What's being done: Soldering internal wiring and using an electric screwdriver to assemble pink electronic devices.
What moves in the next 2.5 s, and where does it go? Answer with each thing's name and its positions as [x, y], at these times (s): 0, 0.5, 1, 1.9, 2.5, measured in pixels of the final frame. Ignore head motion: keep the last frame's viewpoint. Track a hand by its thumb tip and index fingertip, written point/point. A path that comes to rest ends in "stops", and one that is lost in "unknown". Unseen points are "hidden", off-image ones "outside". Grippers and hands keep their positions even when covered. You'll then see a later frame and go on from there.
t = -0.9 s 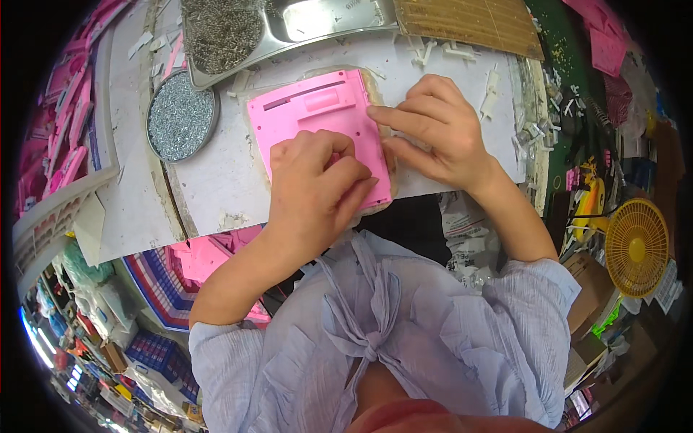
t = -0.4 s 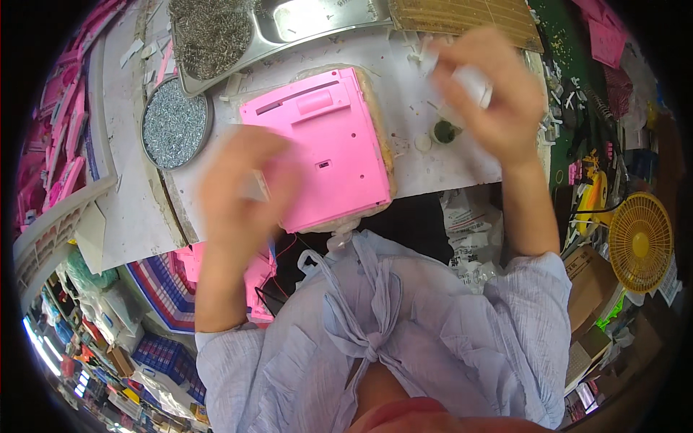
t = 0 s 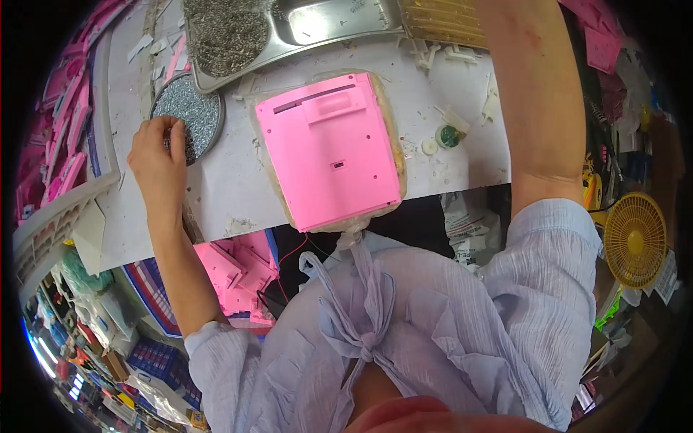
gray electric screwdriver: hidden outside [566, 250] [551, 213] [517, 295]
left hand: [178, 122]/[173, 122] [205, 126]/[198, 125] [362, 200]/[362, 189] [173, 109]/[166, 112] [344, 192]/[329, 186]

